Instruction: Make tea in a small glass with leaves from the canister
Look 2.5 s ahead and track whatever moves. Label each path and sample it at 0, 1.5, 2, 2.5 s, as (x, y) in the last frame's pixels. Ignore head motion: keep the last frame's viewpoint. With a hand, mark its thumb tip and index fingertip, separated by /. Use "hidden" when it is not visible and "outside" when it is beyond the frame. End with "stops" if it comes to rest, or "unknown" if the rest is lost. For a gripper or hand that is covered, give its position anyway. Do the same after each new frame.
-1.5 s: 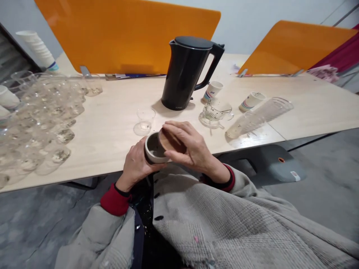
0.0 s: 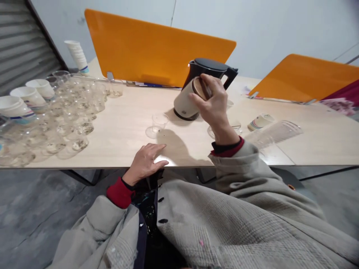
beige tea canister: (188, 100) (159, 103) stops
round wooden canister lid: (202, 88) (161, 94) stops
black electric kettle: (197, 77) (197, 77) (201, 88) (215, 103)
right hand: (186, 94)/(197, 77) (234, 67)/(238, 67) (234, 73)/(222, 85) (248, 94)/(233, 107)

